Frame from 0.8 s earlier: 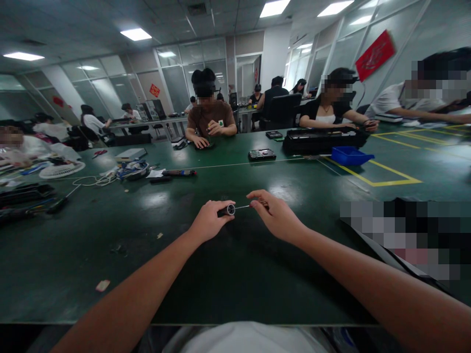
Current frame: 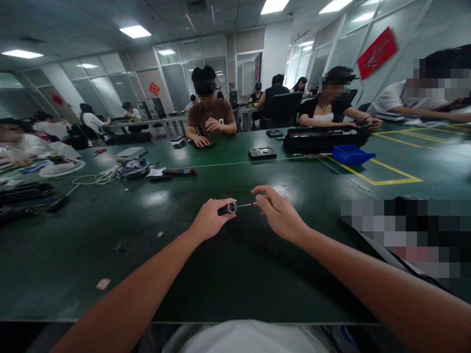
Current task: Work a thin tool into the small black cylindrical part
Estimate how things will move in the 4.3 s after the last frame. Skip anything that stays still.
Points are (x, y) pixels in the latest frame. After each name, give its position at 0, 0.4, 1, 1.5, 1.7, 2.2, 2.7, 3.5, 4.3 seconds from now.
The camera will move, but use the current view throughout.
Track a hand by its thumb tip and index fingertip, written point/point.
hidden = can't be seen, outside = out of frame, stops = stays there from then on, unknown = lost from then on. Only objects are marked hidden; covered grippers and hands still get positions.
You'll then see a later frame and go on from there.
right hand: (258, 197)/(252, 194) (264, 186)/(258, 192) (260, 189)/(257, 194) (259, 189)/(257, 196) (257, 195)/(255, 197) (256, 199)/(249, 193) (255, 199)/(250, 194) (253, 199)/(252, 196) (259, 189)/(257, 194)

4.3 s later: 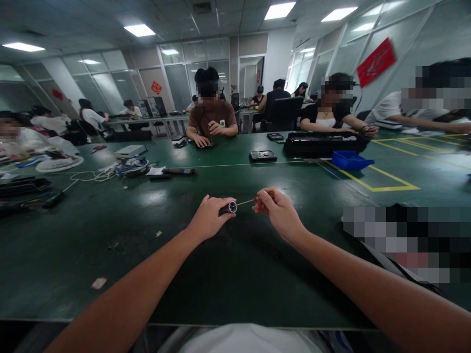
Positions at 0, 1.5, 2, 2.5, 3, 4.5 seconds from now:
right hand: (260, 191)/(258, 196) (253, 206)/(245, 199) (252, 207)/(245, 200) (255, 202)/(250, 196) (256, 202)/(255, 200) (262, 189)/(259, 196)

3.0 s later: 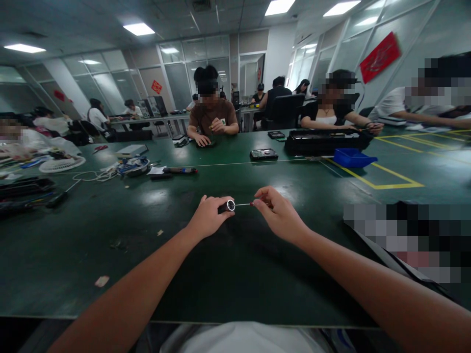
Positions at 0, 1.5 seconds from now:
thin precision screwdriver: (253, 204) (261, 197)
right hand: (256, 201)/(255, 198) (263, 188)/(260, 194)

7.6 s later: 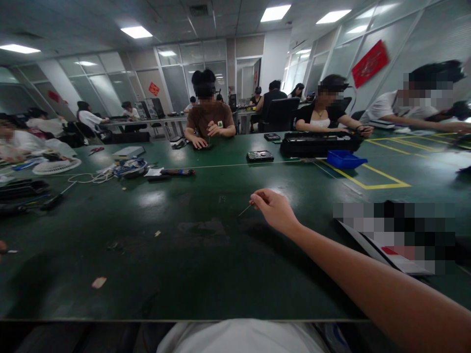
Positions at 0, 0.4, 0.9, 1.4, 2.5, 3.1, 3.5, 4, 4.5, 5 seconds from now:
black cylindrical part with silver ring: hidden hidden hidden (116, 195) (224, 208) stops
right hand: (253, 195)/(251, 200) (253, 196)/(251, 200) (252, 196)/(251, 200) (253, 195)/(251, 199) (257, 193)/(254, 193) (250, 201)/(252, 202) (250, 204)/(245, 203) (250, 205)/(243, 199) (249, 206)/(243, 202) (249, 204)/(243, 196)

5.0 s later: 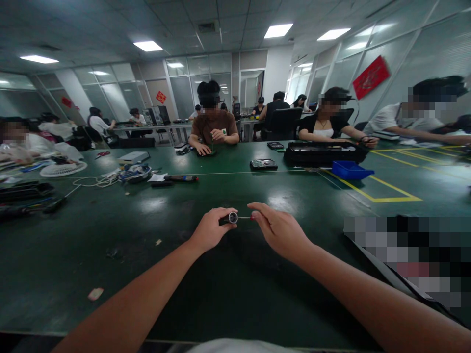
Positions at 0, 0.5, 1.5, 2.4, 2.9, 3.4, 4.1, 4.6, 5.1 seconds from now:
thin precision screwdriver: (252, 218) (253, 217) (252, 214) (251, 215) (253, 217) (253, 215) (256, 209) (256, 208) (253, 213)
right hand: (254, 215)/(248, 206) (256, 214)/(249, 206) (255, 215)/(250, 205) (255, 215)/(250, 209) (256, 213)/(250, 209) (258, 214)/(254, 206) (264, 199)/(261, 204) (261, 203)/(259, 206) (255, 213)/(257, 215)

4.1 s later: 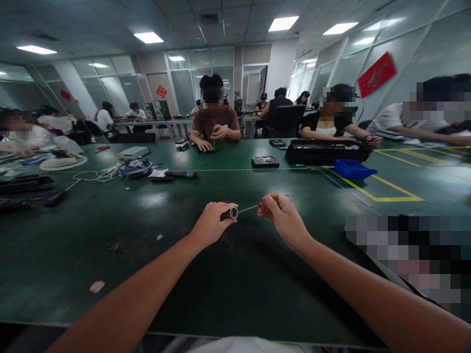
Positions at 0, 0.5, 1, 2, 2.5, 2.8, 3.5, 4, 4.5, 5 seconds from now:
right hand: (266, 196)/(263, 202) (263, 200)/(261, 203) (257, 210)/(258, 212) (255, 216)/(250, 203) (255, 213)/(249, 204) (259, 210)/(254, 203) (264, 199)/(261, 205) (262, 200)/(260, 204) (257, 202)/(260, 209) (254, 216)/(252, 214)

